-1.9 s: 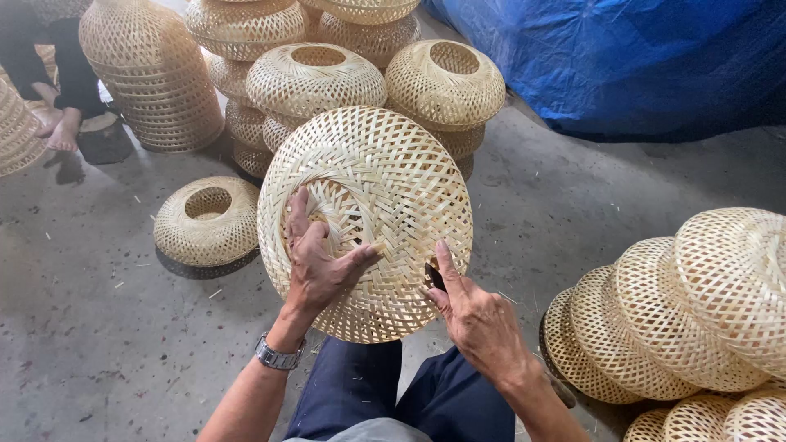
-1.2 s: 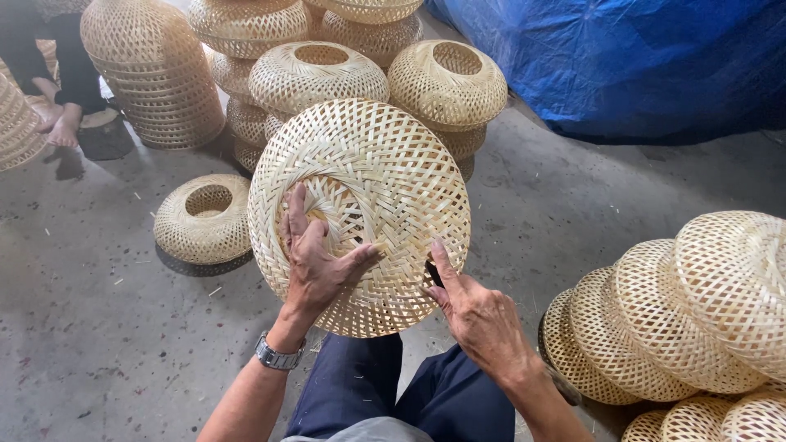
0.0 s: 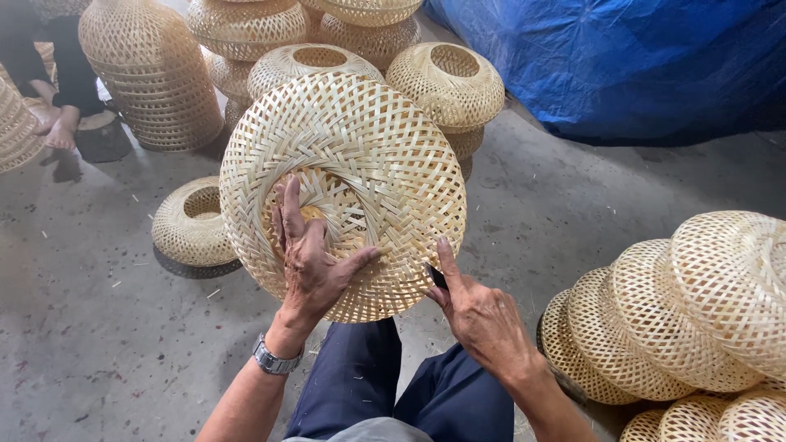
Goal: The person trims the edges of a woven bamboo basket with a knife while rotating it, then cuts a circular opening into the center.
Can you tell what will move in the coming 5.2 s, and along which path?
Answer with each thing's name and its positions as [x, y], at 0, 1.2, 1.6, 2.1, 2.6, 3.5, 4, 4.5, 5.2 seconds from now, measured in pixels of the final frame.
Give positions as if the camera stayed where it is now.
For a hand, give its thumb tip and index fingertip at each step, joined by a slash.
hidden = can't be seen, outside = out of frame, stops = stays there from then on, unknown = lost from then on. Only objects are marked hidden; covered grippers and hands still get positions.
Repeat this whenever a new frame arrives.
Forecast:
round woven bamboo basket: [343, 196] [333, 181] [329, 176] [337, 196] [360, 217] [394, 245] [392, 225] [397, 217] [400, 212]
knife with long wooden handle: [505, 331] [516, 332] [515, 331] [509, 330] [536, 312] [546, 295] [554, 304] [567, 315] [589, 298]
left hand: [377, 251]/[332, 229] [382, 255]/[331, 241] [383, 255]/[330, 237] [378, 250]/[328, 237] [374, 250]/[338, 225] [402, 254]/[375, 218] [406, 252]/[375, 212] [414, 252]/[383, 210] [416, 245]/[381, 199]
right hand: [431, 296]/[447, 240] [433, 297]/[446, 232] [429, 297]/[444, 230] [428, 296]/[419, 255] [448, 304]/[441, 237] [455, 308]/[402, 289] [467, 306]/[431, 284] [478, 302]/[443, 281] [492, 274]/[460, 255]

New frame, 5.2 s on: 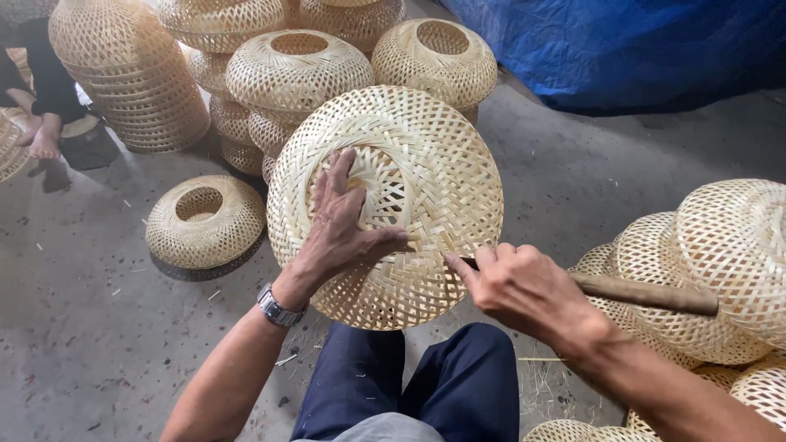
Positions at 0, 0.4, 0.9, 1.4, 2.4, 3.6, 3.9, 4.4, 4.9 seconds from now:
round woven bamboo basket: [386, 207] [356, 203] [381, 235] [352, 214] [338, 202] [309, 172] [310, 180] [337, 211] [346, 237]
knife with long wooden handle: [582, 284] [544, 295] [496, 314] [498, 327] [502, 325] [524, 328] [500, 327] [488, 334] [496, 327]
left hand: [404, 241]/[366, 196] [384, 237]/[335, 220] [366, 247]/[347, 234] [374, 251]/[328, 255] [371, 252]/[324, 247] [379, 260]/[323, 251] [377, 257]/[320, 252] [372, 258]/[325, 251] [353, 250]/[317, 248]
right hand: [483, 265]/[450, 247] [501, 259]/[497, 227] [467, 301]/[471, 268] [434, 288]/[456, 234] [436, 286]/[455, 229] [437, 290]/[453, 220] [431, 286]/[437, 231] [421, 294]/[412, 258] [458, 289]/[454, 263]

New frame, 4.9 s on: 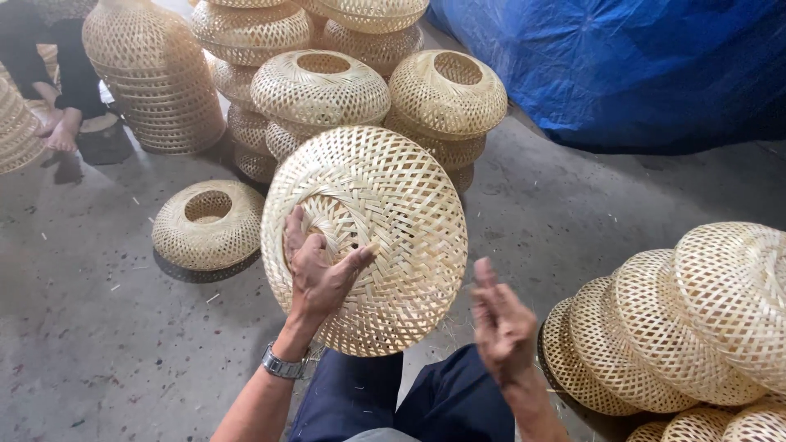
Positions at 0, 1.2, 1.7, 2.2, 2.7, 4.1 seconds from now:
round woven bamboo basket: [365, 241] [359, 242] [366, 260] [370, 270] [369, 277] [383, 267]
knife with long wooden handle: [506, 341] [461, 339] [488, 358] [467, 336] [464, 348] [463, 347]
left hand: [372, 254]/[335, 249] [383, 264]/[343, 274] [338, 259]/[321, 278] [339, 270]/[327, 280] [343, 294]/[325, 289] [358, 266]/[349, 266]
right hand: [470, 301]/[469, 275] [419, 296]/[422, 262] [483, 293]/[496, 270] [430, 282]/[446, 264] [422, 310]/[447, 293] [427, 312]/[449, 286]

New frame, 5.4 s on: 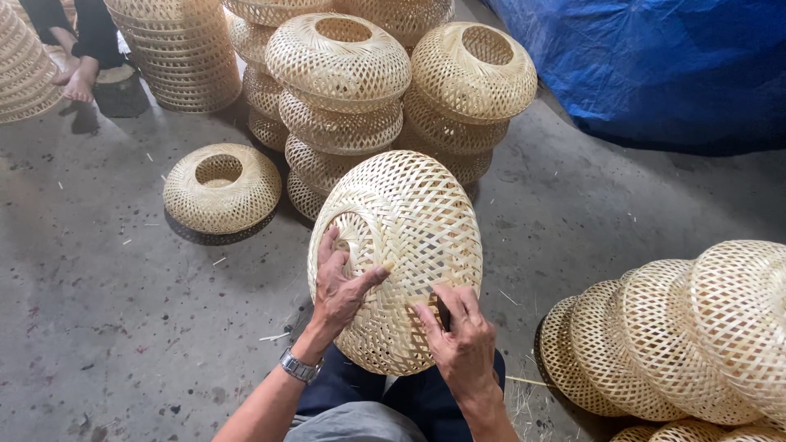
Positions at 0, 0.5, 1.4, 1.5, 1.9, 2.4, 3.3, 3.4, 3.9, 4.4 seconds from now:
round woven bamboo basket: [395, 262] [375, 245] [369, 251] [367, 250] [364, 243] [392, 233] [388, 229] stops
knife with long wooden handle: [461, 344] [505, 346] [505, 341] [502, 344] [492, 342] [465, 348] [484, 339] [486, 336] [491, 328] [491, 330]
left hand: [388, 271]/[365, 262] [387, 266]/[349, 249] [379, 262]/[348, 239] [380, 260]/[348, 233] [385, 266]/[343, 240] [369, 232]/[357, 224] [372, 245]/[356, 228] [374, 248]/[354, 226] [377, 242]/[353, 223] [377, 241]/[352, 222]
right hand: [420, 316]/[419, 300] [449, 307]/[463, 268] [468, 288]/[469, 250] [456, 299]/[450, 263] [433, 311]/[417, 270] [432, 306]/[451, 272] [464, 290]/[480, 267] [465, 288]/[477, 269] [457, 289]/[466, 266] [460, 292]/[467, 272]

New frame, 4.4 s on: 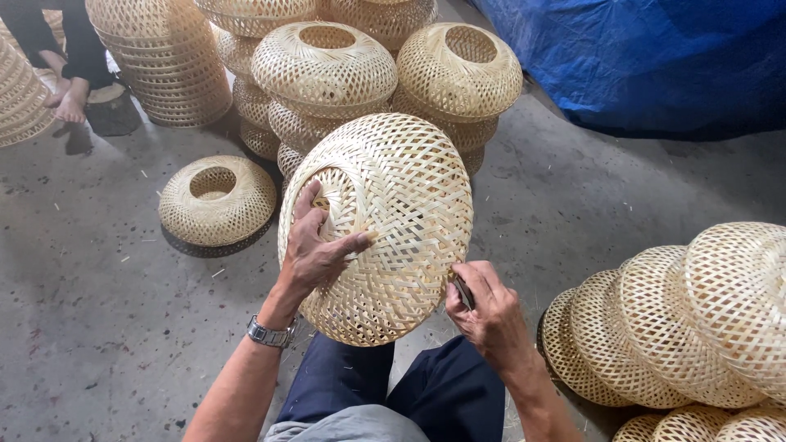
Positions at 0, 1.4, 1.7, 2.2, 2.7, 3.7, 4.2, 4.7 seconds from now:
round woven bamboo basket: [376, 230] [385, 207] [389, 219] [381, 245] [384, 237] [369, 235] [371, 238] [375, 247]
knife with long wooden handle: [484, 323] [476, 326] [461, 341] [453, 346] [470, 335] [497, 327] [519, 309] [529, 309]
left hand: [368, 242]/[343, 224] [375, 246]/[347, 225] [377, 235]/[362, 220] [371, 249]/[358, 246] [357, 267]/[348, 251] [363, 264]/[341, 248] [365, 270]/[339, 244] [352, 267]/[336, 246]
right hand: [452, 287]/[457, 267] [465, 276]/[470, 251] [432, 294]/[456, 266] [428, 296]/[438, 281] [434, 304]/[461, 258] [466, 283]/[480, 239] [443, 293]/[439, 241] [503, 257]/[509, 228]

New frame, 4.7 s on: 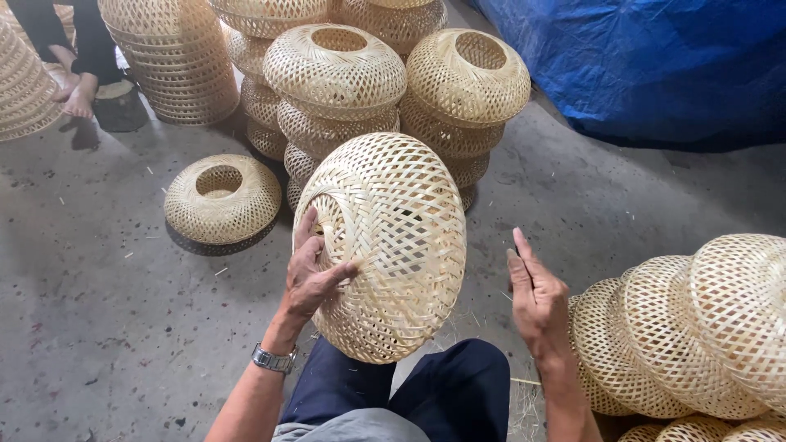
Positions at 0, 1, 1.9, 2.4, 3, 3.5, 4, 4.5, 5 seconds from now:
round woven bamboo basket: [381, 247] [391, 243] [361, 214] [349, 199] [360, 230] [381, 249] [385, 253] [387, 228] [388, 226]
knife with long wooden handle: [534, 313] [464, 340] [469, 320] [474, 318] [509, 324] [547, 312] [543, 316] [505, 343] [468, 364]
left hand: [359, 266]/[342, 245] [360, 253]/[352, 245] [369, 264]/[334, 246] [376, 270]/[330, 251] [343, 239]/[329, 240] [364, 219]/[348, 225] [376, 225]/[364, 212] [374, 213]/[362, 202] [348, 209]/[350, 216]
right hand: [509, 260]/[516, 232] [420, 312]/[467, 271] [440, 286]/[465, 251] [442, 280]/[468, 244] [496, 278]/[502, 254] [457, 298]/[444, 241] [466, 300]/[427, 274] [448, 312]/[441, 282] [498, 316]/[468, 306]

